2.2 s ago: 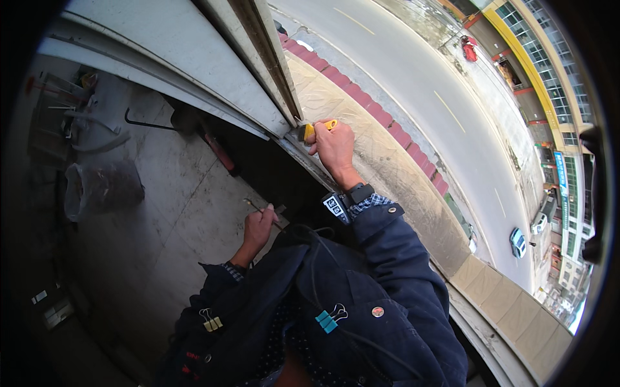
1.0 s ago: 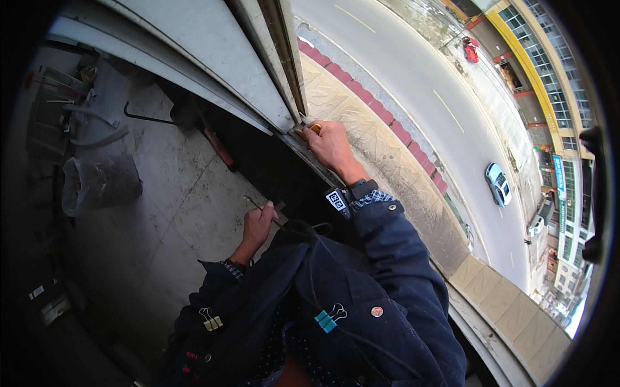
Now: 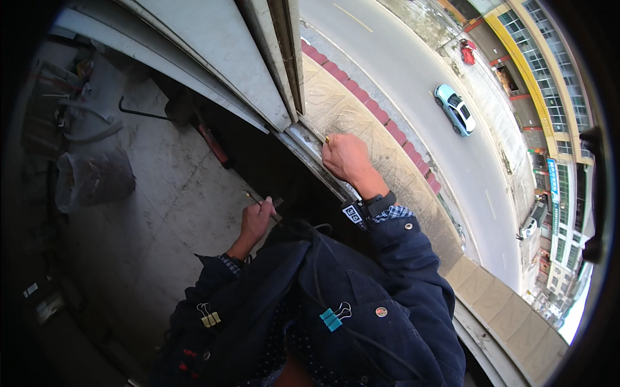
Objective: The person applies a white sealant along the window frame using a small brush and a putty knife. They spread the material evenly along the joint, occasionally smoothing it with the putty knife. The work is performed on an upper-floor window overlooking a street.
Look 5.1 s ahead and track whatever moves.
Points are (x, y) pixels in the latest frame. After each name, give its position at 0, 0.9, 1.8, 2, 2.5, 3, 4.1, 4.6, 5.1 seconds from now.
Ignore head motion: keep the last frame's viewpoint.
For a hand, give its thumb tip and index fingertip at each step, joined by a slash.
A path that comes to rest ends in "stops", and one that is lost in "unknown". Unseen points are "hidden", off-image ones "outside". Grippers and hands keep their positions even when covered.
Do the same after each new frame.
yellow-handled paintbrush: (327, 141) (314, 133) (348, 161) (390, 205) (313, 153) (355, 182) (327, 149) (316, 162) (397, 237)
thin yellow toothbrush: (263, 207) (263, 203) (265, 204) (267, 203) (268, 205) (271, 205) (263, 201) (262, 194) (277, 190)
flat metal putty knife blade: (276, 203) (278, 201) (277, 201) (280, 203) (281, 203) (284, 204) (276, 201) (274, 194) (289, 197)
left hand: (269, 199)/(272, 213) (271, 197)/(273, 212) (271, 196)/(274, 210) (274, 197)/(276, 211) (276, 198)/(276, 212) (280, 198)/(279, 212) (271, 195)/(272, 210) (270, 187)/(267, 201) (288, 190)/(282, 204)
right hand: (327, 146)/(331, 150) (313, 130)/(317, 138) (344, 162)/(348, 167) (390, 200)/(394, 207) (313, 153)/(314, 158) (357, 181)/(356, 186) (319, 148)/(324, 154) (314, 163)/(318, 169) (394, 240)/(393, 241)

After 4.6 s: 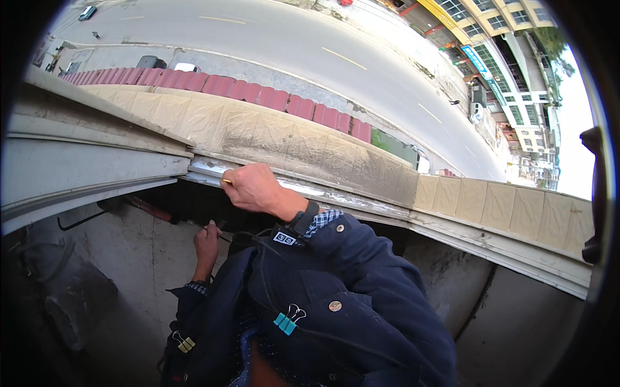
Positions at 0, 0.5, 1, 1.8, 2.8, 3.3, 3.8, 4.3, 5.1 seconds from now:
yellow-handled paintbrush: (228, 181) (344, 198) (301, 197) (258, 167) (354, 192) (322, 181) (362, 191) (352, 206) (419, 237)
thin yellow toothbrush: (209, 231) (219, 220) (227, 233) (226, 237) (230, 225) (236, 225) (238, 225) (240, 230) (310, 224)
flat metal putty knife blade: (219, 225) (233, 220) (239, 231) (238, 235) (244, 227) (248, 227) (251, 229) (252, 233) (327, 222)
left hand: (212, 221)/(218, 235) (227, 215)/(230, 229) (234, 224)/(236, 238) (230, 231)/(234, 244) (240, 221)/(241, 234) (244, 222)/(245, 235) (248, 222)/(247, 236) (249, 226)/(248, 240) (325, 220)/(309, 233)
right hand: (226, 183)/(234, 186) (341, 203)/(343, 204) (297, 198)/(296, 197) (251, 169)/(250, 168) (353, 191)/(351, 191) (319, 183)/(317, 182) (360, 192)/(355, 190) (350, 208)/(347, 206) (421, 234)/(419, 227)

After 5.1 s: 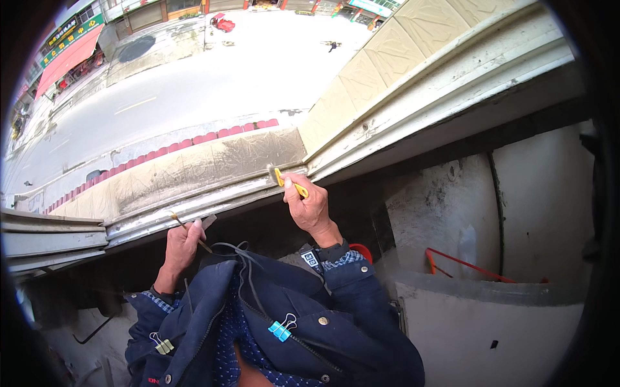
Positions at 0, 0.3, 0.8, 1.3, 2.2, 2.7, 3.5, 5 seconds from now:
yellow-handled paintbrush: (290, 184) (442, 126) (317, 166) (328, 167) hidden hidden (366, 118) (352, 143)
thin yellow toothbrush: (191, 233) (208, 212) (192, 200) (190, 197) (207, 177) (208, 148) (223, 174) (209, 195)
flat metal putty knife blade: (206, 223) (226, 206) (210, 200) (208, 199) (220, 184) (225, 184) (234, 184) (219, 194)
left hand: (198, 224)/(201, 242) (219, 205)/(214, 222) (201, 197)/(199, 214) (200, 193)/(197, 209) (215, 175)/(210, 190) (218, 152)/(219, 171) (230, 174)/(224, 188) (218, 192)/(213, 209)
right hand: (287, 180)/(284, 174) (439, 130)/(445, 117) (310, 166)/(316, 159) (316, 172)/(325, 167) unknown

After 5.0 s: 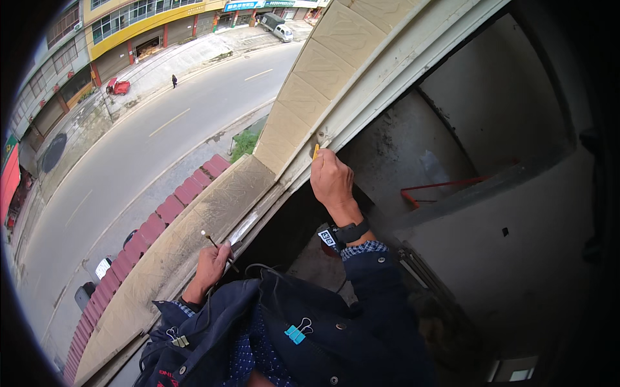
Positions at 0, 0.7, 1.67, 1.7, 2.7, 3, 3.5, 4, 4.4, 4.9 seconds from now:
yellow-handled paintbrush: (317, 151) (290, 223) (264, 263) (265, 263) (329, 265) (335, 258) (317, 265) (307, 259) (307, 258) (321, 257)
thin yellow toothbrush: (220, 251) (218, 257) (238, 245) (239, 245) (274, 262) (275, 262) (294, 274) (239, 273) (212, 272) (238, 238)
flat metal putty knife blade: (228, 245) (232, 247) (258, 238) (258, 238) (341, 233) (334, 241) (314, 249) (302, 243) (304, 241) (319, 239)
left hand: (227, 244)/(229, 260) (225, 247)/(229, 263) (251, 241)/(256, 254) (252, 242)/(257, 254) (292, 263)/(288, 275) (281, 268)/(267, 279) (288, 284)/(280, 283) (227, 282)/(223, 295) (200, 280)/(196, 290) (229, 242)/(226, 246)
right hand: (318, 153)/(321, 153) (293, 211)/(297, 220) (252, 263)/(256, 256) (253, 262)/(257, 255) (335, 236)/(326, 248) (326, 248)/(322, 259) (304, 260)/(305, 266) (294, 251)/(294, 260) (295, 250)/(295, 256) (310, 249)/(308, 253)

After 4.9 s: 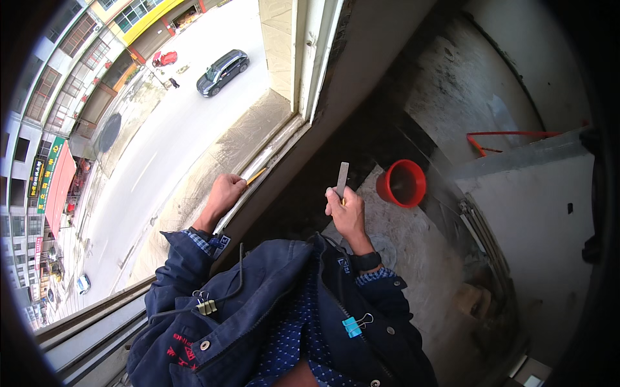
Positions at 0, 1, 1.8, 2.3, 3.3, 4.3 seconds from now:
yellow-handled paintbrush: (343, 201) (348, 205) (340, 208) (353, 216) stops
thin yellow toothbrush: (254, 178) (281, 150) (247, 185) (278, 151) (289, 141) (270, 158)
flat metal putty knife blade: (342, 179) (350, 184) (341, 187) (354, 195) stops
left hand: (243, 183)/(242, 188) (273, 154)/(272, 160) (242, 187)/(241, 190) (270, 155)/(270, 162) (281, 144)/(280, 152) (266, 158)/(263, 164)
right hand: (328, 190)/(329, 195) (335, 192)/(336, 197) (327, 196)/(327, 201) (340, 203)/(339, 209) stops

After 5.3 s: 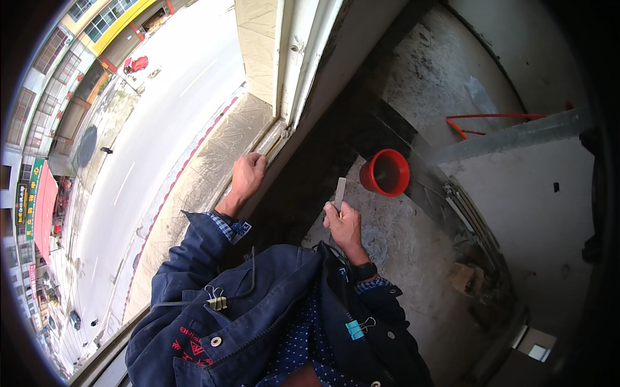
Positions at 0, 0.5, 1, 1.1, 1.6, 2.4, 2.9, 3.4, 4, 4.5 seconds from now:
yellow-handled paintbrush: (339, 214) (326, 215) (302, 214) (299, 213) (304, 199) (329, 171) (333, 156) (332, 146) (340, 151) (335, 147)
thin yellow toothbrush: (268, 153) (284, 174) (293, 190) (291, 188) (294, 179) (308, 168) (319, 153) (320, 146) (327, 150) (322, 147)
flat metal putty knife blade: (340, 193) (331, 185) (302, 174) (301, 171) (302, 156) (313, 152) (306, 174) (266, 153) (282, 136) (284, 137)
left hand: (263, 157)/(261, 164) (272, 184)/(266, 189) (280, 198)/(278, 204) (279, 201)/(278, 211) (270, 187)/(271, 193) (319, 182)/(318, 184) (305, 188)/(305, 195) (263, 162)/(261, 166) (273, 140)/(268, 147) (278, 143)/(270, 151)
right hand: (328, 204)/(328, 212) (323, 194)/(319, 205) (297, 182)/(287, 192) (294, 180)/(282, 190) (296, 165)/(286, 174) (311, 161)/(298, 162) (312, 149)/(308, 153) (312, 138)/(312, 142) (322, 143)/(319, 144) (317, 140)/(315, 141)

